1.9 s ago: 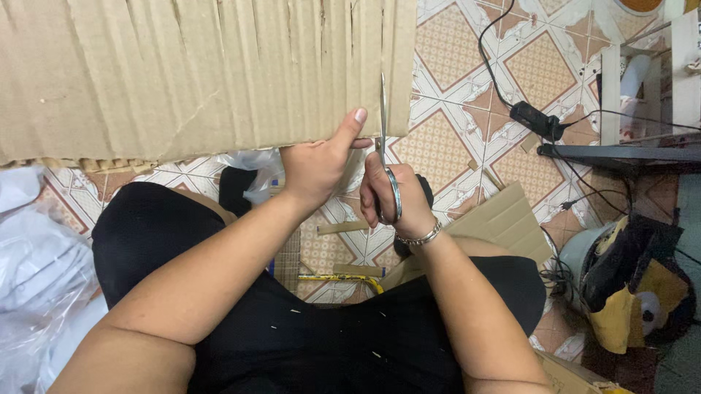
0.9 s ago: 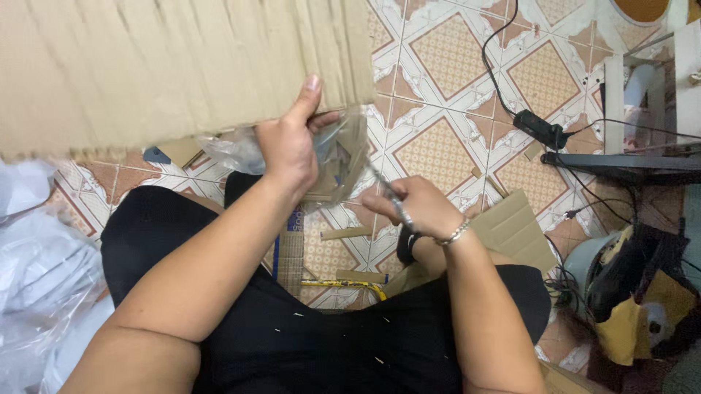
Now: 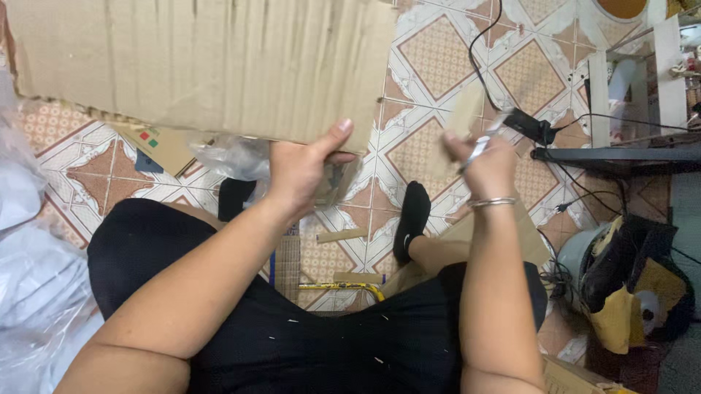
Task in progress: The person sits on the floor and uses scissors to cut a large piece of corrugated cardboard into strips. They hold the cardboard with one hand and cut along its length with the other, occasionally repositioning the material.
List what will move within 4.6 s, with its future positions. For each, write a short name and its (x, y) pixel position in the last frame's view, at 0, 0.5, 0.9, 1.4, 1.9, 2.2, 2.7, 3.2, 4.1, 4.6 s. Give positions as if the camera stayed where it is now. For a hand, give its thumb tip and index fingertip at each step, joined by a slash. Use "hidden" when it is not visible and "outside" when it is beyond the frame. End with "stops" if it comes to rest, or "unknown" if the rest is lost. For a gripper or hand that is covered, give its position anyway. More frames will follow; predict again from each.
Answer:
large corrugated cardboard sheet: (203, 63) (268, 76) (199, 73) (225, 80) (220, 84) (217, 91) (224, 89) (218, 84) (281, 69) (246, 67)
metal scissors: (495, 126) (460, 130) (397, 166) (372, 157) (371, 159) (382, 159) (380, 158) (378, 155) (478, 143) (454, 138)
cardboard strip with blue print: (460, 126) (328, 250) stops
left hand: (345, 123)/(341, 116) (358, 137)/(363, 132) (320, 104)/(314, 90) (342, 117)/(344, 117) (345, 120)/(346, 116) (353, 128)/(353, 127) (356, 129)/(353, 129) (351, 126)/(349, 125) (368, 142)/(362, 126) (345, 126)/(339, 115)
right hand: (447, 136)/(458, 144) (392, 147)/(429, 159) (385, 166)/(382, 194) (360, 170)/(360, 198) (359, 167)/(364, 210) (374, 158)/(368, 205) (368, 161)/(372, 209) (370, 159)/(372, 208) (412, 148)/(438, 165) (418, 147)/(438, 161)

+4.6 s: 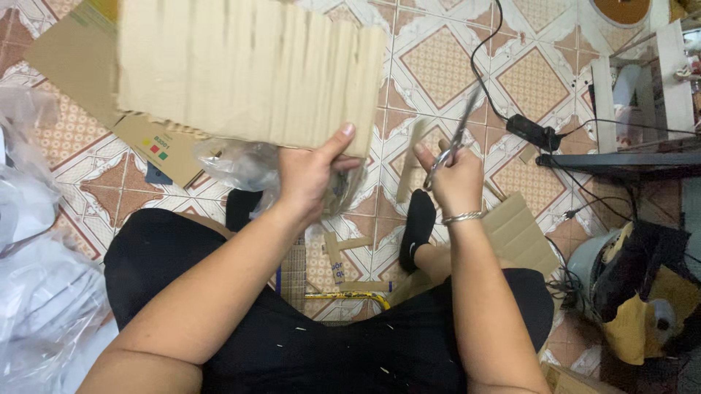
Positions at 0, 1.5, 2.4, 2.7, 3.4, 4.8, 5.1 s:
large corrugated cardboard sheet: (250, 71) (262, 81) (267, 87) (265, 86) (263, 87) (266, 72) (311, 85)
metal scissors: (456, 140) (381, 163) (384, 164) (383, 162) (379, 162) (447, 141) (465, 141)
cardboard strip with blue print: (412, 161) hidden (359, 191) stops
cardboard strip with blue print: hidden hidden hidden hidden hidden (403, 176) (339, 230)
left hand: (347, 129)/(341, 118) (348, 131)/(354, 132) (357, 139)/(363, 141) (355, 137)/(360, 138) (350, 139)/(354, 135) (351, 132)/(354, 131) (378, 150)/(375, 138)
right hand: (419, 149)/(440, 163) (370, 174)/(368, 203) (375, 165)/(378, 211) (371, 165)/(378, 212) (372, 165)/(374, 214) (422, 157)/(444, 172) (399, 150)/(432, 168)

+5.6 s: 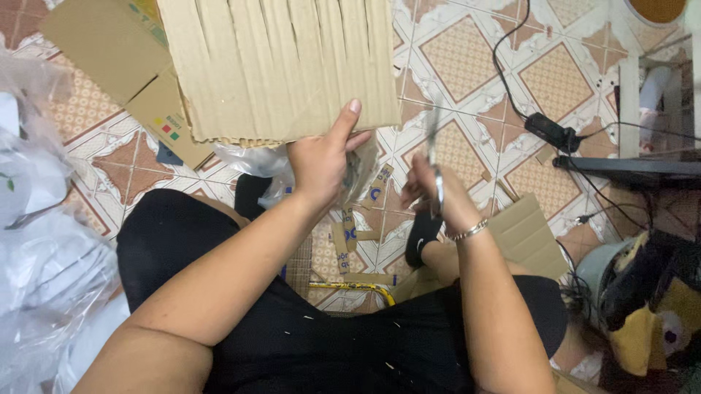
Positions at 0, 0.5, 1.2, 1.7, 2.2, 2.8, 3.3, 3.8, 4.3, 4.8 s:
large corrugated cardboard sheet: (285, 60) (302, 72) (300, 77) (306, 77) (309, 81) (308, 75) (341, 75) (352, 83) (323, 67) (362, 87)
metal scissors: (433, 159) (395, 156) (398, 159) (402, 157) (403, 160) (399, 156) (503, 134) (517, 145) (461, 141) (457, 135)
cardboard strip with blue print: hidden hidden hidden hidden hidden hidden (435, 108) (443, 120) (391, 190) (328, 251)
left hand: (351, 106)/(348, 95) (368, 116)/(369, 117) (371, 123)/(377, 123) (377, 128)/(379, 131) (381, 140)/(384, 137) (371, 124)/(372, 134) (391, 138)/(384, 128) (393, 143)/(392, 135) (380, 131)/(375, 125) (385, 144)/(398, 148)
right hand: (420, 152)/(409, 183) (391, 161)/(379, 198) (390, 161)/(389, 208) (391, 161)/(394, 209) (399, 160)/(390, 210) (389, 163)/(389, 211) (431, 144)/(462, 155) (455, 133)/(480, 156) (438, 149)/(445, 171) (416, 148)/(420, 146)

